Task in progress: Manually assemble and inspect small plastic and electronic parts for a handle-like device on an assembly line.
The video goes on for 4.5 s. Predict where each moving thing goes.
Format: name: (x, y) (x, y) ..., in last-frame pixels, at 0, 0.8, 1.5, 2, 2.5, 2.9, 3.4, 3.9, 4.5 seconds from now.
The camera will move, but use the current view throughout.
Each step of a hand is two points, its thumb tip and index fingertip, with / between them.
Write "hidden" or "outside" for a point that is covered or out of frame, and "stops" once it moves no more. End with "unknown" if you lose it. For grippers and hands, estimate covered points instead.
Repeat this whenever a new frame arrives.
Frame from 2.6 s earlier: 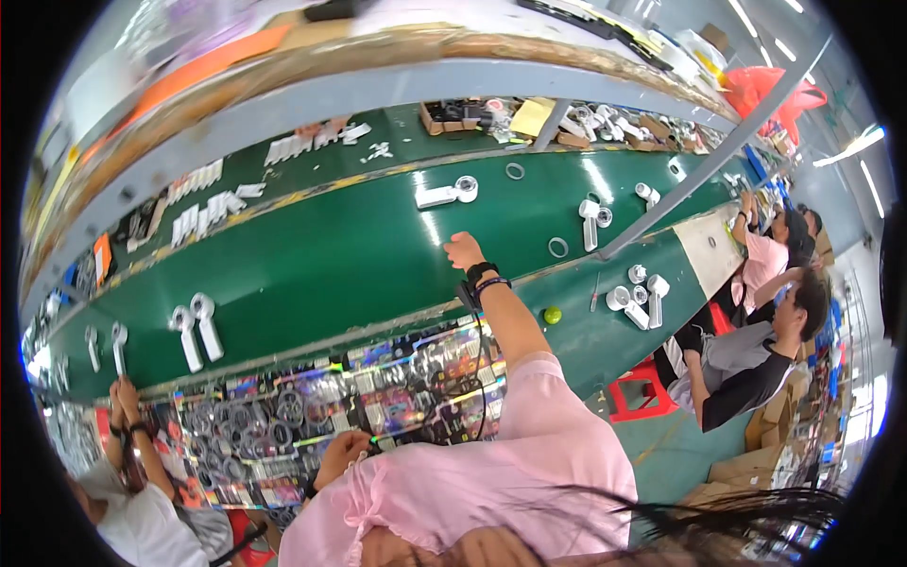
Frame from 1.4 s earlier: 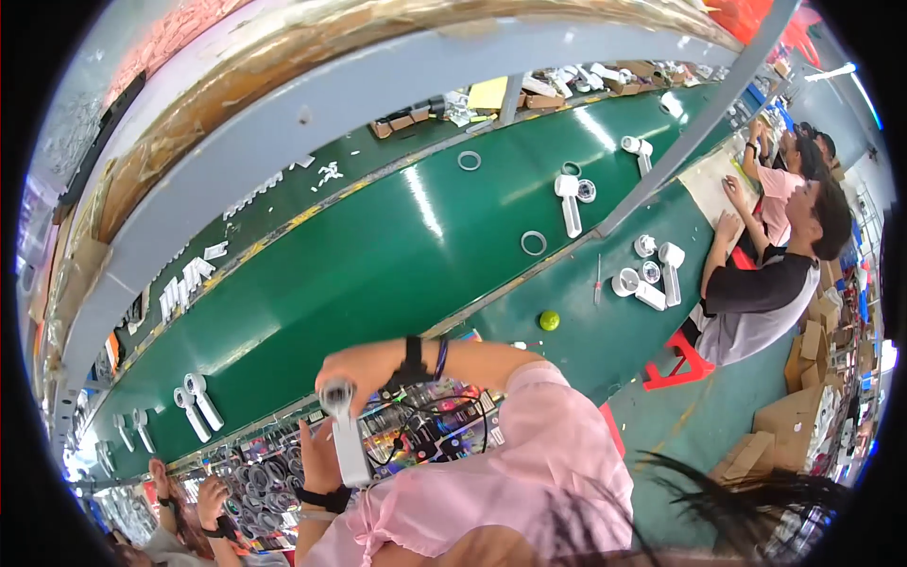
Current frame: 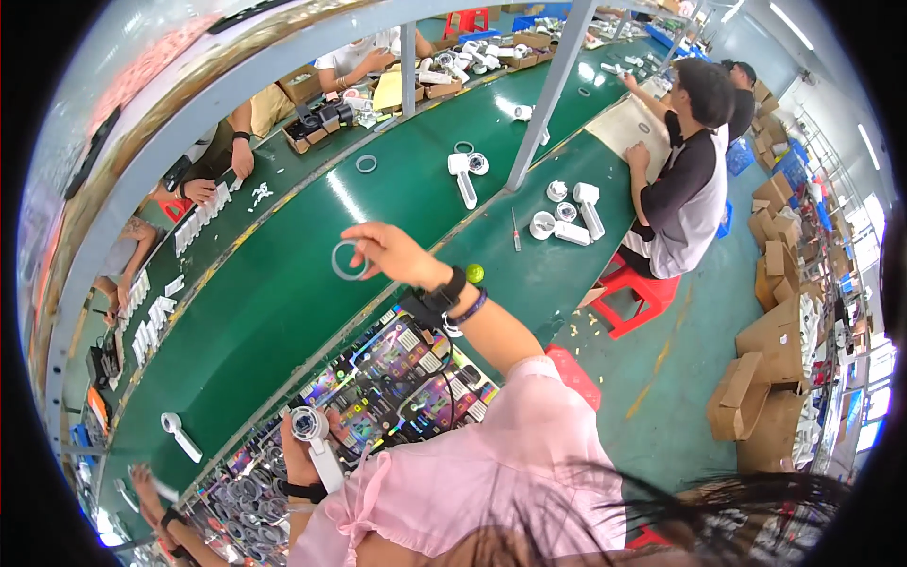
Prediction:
white handheld fan: (319, 447) (271, 523) (274, 511) (282, 504) (291, 503) (289, 502) (290, 505) (269, 512) (228, 548)
gray plastic ring: (350, 259) (300, 425) (318, 437) (336, 412) (333, 423) (348, 432) (333, 443) (319, 454) (333, 483)
left hand: (285, 412)/(321, 412) (245, 480)/(273, 456) (253, 461)/(282, 453) (258, 460)/(284, 448) (265, 461)/(293, 447) (266, 465)/(289, 445) (268, 464)/(292, 449) (247, 469)/(266, 447) (226, 525)/(222, 483)
right hand: (360, 246)/(347, 239) (298, 413)/(287, 408) (324, 462)/(292, 426) (331, 399)/(291, 418) (325, 404)/(288, 434) (336, 416)/(293, 449) (324, 437)/(280, 437) (322, 495)/(275, 455) (316, 511)/(278, 518)

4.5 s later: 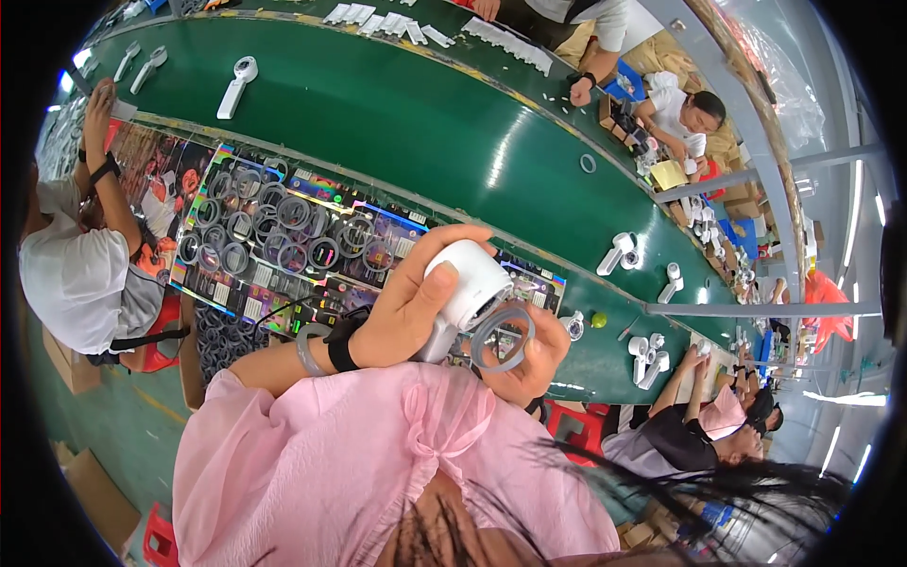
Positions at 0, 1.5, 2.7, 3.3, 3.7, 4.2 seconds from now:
white handheld fan: (456, 301) (480, 299) (451, 282) (429, 292) (409, 295) (425, 307)
gray plastic ring: (502, 339) hidden (474, 232) (454, 252) (434, 275) (453, 272)
left hand: (451, 269)/(485, 234) (478, 280)/(483, 262) (483, 313)/(468, 255) (445, 294)/(419, 264) (410, 275)/(402, 254) (419, 222)/(458, 244)
right hand: (458, 341)/(532, 335) (467, 331)/(513, 281) (465, 241)/(469, 220) (471, 247)/(430, 251) (454, 245)/(421, 235) (458, 290)/(452, 227)

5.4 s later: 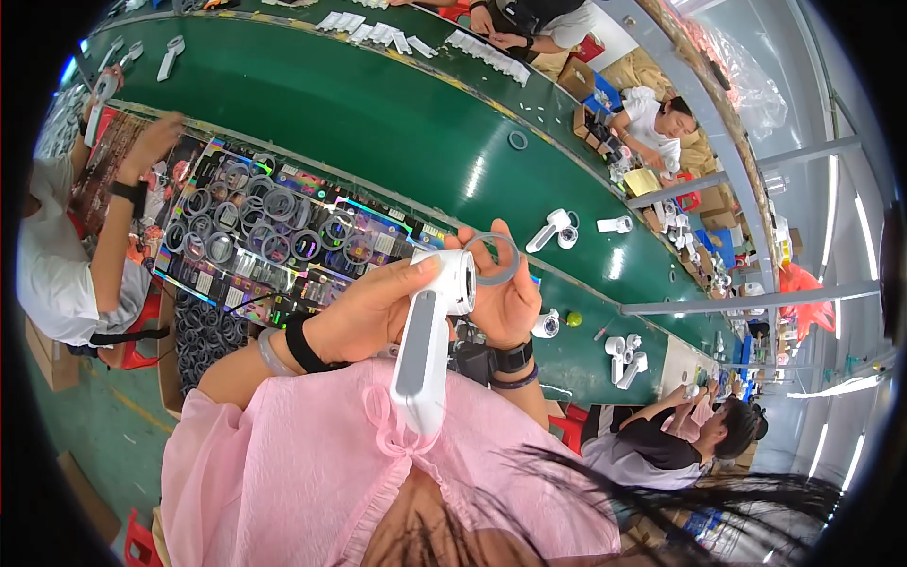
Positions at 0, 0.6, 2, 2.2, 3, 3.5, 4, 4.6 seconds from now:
white handheld fan: (431, 326) (411, 315) (412, 293) (409, 291) (407, 290) (404, 295) (402, 296) (404, 302)
gray plastic ring: (490, 258) (462, 291) (440, 306) (439, 302) (433, 307) (434, 292) (445, 280) (452, 289)
left hand: (429, 262)/(461, 275) (420, 259)/(451, 250) (413, 248)/(467, 227) (407, 249)/(463, 229) (408, 232)/(459, 227) (410, 240)/(456, 234) (406, 242)/(452, 235) (401, 259)/(447, 241)
right hand: (530, 258)/(496, 220) (446, 321)/(478, 266) (450, 322)/(460, 299) (448, 319)/(460, 296) (452, 336)/(443, 317) (450, 314)/(449, 285) (440, 306)/(471, 267) (433, 323)/(480, 261)

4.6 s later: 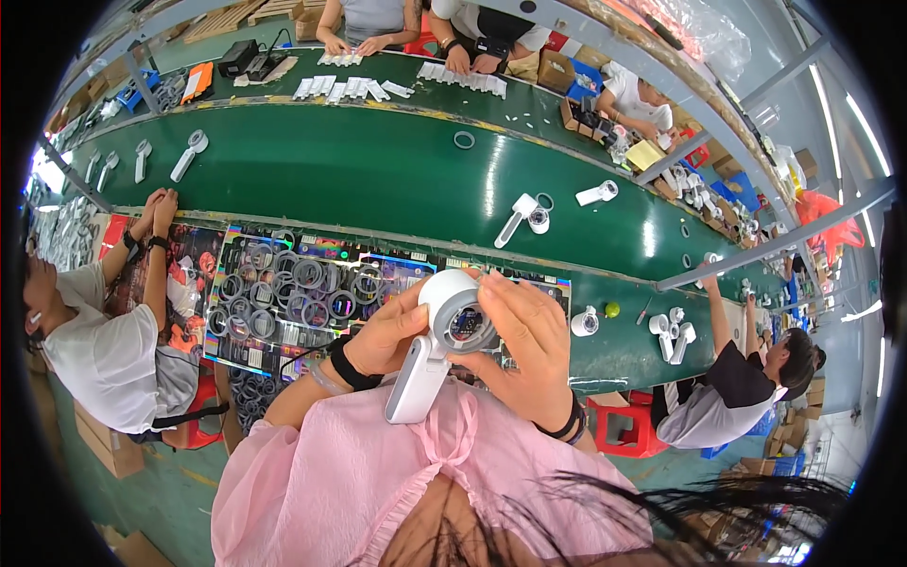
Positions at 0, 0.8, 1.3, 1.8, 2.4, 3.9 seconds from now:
white handheld fan: (432, 342) (440, 338) (442, 350) (454, 329) (435, 323) (445, 254)
gray plastic ring: (466, 323) (466, 327) (468, 336) (476, 312) (451, 290) (474, 271)
left hand: (418, 307)/(459, 278) (468, 350)/(453, 277) (465, 355)/(449, 302) (474, 328)/(450, 279) (440, 277)/(442, 304) (474, 330)/(464, 303)
right hand: (459, 355)/(483, 295) (495, 285)/(464, 272) (495, 298)/(464, 296) (485, 258)/(459, 272) (463, 231)/(425, 267) (496, 240)/(470, 242)

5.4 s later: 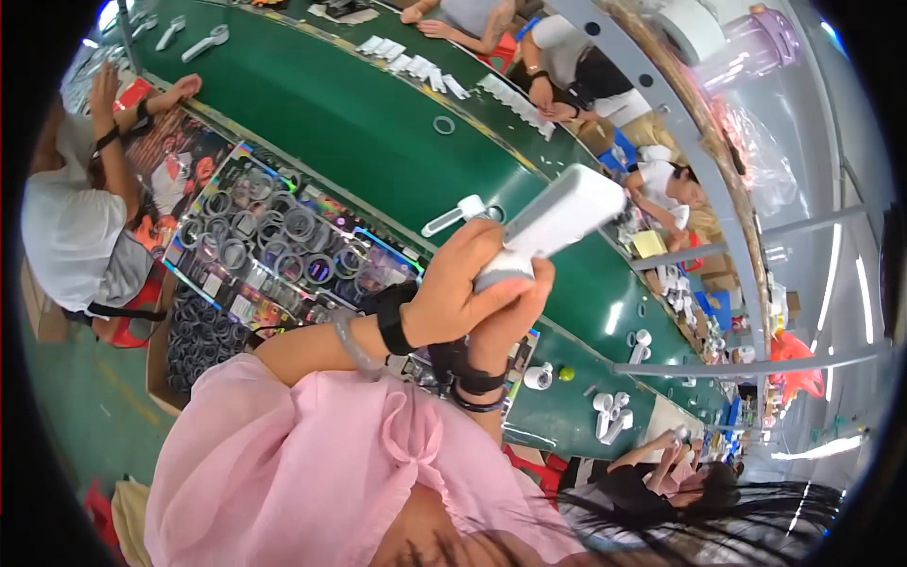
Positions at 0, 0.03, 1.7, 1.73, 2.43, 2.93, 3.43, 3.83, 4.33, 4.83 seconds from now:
white handheld fan: (539, 234) (525, 226) (427, 275) (425, 275) (400, 278) (411, 283) (396, 261) (395, 265) (386, 269) (343, 259)
gray plastic ring: (503, 282) (495, 273) hidden hidden (388, 307) (397, 301) (406, 295) (405, 296) (398, 298) (371, 280)
left hand: (515, 289)/(511, 242) (508, 279)/(502, 233) (432, 288)/(416, 291) (430, 289)/(415, 295) (381, 265)/(397, 288) (401, 283)/(414, 273) (376, 243)/(396, 256) (379, 249)/(392, 259) (372, 255)/(382, 261) (323, 234)/(324, 236)
right hand: (528, 275)/(525, 251) (523, 266)/(516, 243) (400, 299)/(399, 297) (398, 301)/(397, 299) (370, 304)/(393, 289) (377, 310)/(411, 276) (417, 291)/(405, 277) (420, 288)/(403, 282) (411, 290)/(398, 283) (425, 291)/(392, 292)

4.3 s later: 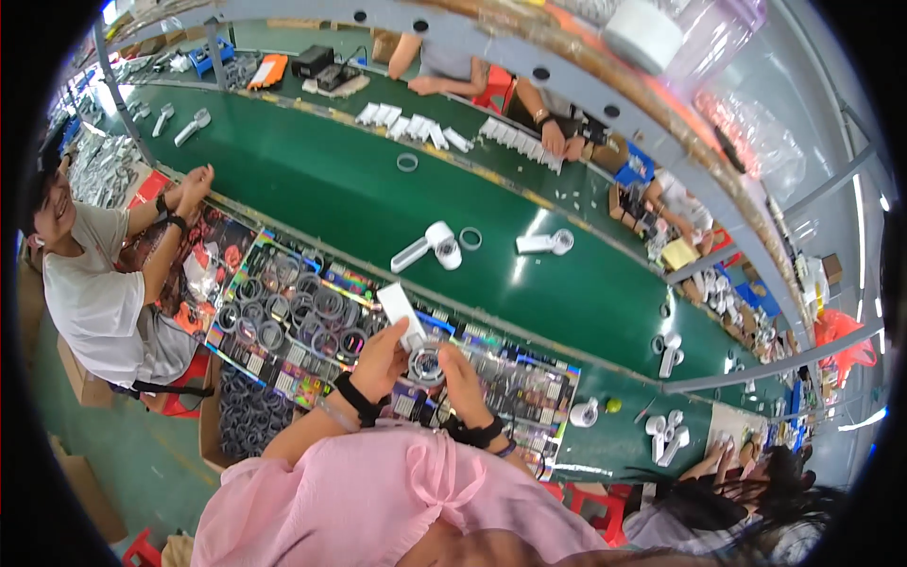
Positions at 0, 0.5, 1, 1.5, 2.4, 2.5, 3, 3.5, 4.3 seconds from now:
white handheld fan: (414, 337) (371, 333) (227, 271) (219, 271) (209, 261) stops
gray plastic ring: (428, 364) (400, 350) (231, 248) (214, 250) (203, 243) (203, 243) (203, 243) (203, 243) hidden
gray plastic ring: (407, 162) (407, 162) (407, 162) (407, 162) (407, 162) (407, 162) (328, 122) (346, 111) hidden
gray plastic ring: (471, 238) (471, 238) (471, 238) (471, 238) (471, 238) (471, 238) (375, 198) hidden hidden
left hand: (401, 323)/(412, 327) (352, 310)/(354, 309) (220, 285)/(223, 280) (219, 294)/(221, 297) (368, 178)/(363, 177) (389, 175)/(385, 169) (386, 162)/(385, 161) (395, 156)/(398, 141) (352, 184)/(350, 186)
right hand: (442, 352)/(430, 347) (457, 351)/(427, 354) (428, 376)/(423, 376) (429, 374)/(425, 378) (449, 292)/(449, 284) (459, 269)/(462, 254) (448, 260)/(452, 254) (375, 325)/(374, 314) (394, 247)/(403, 214)

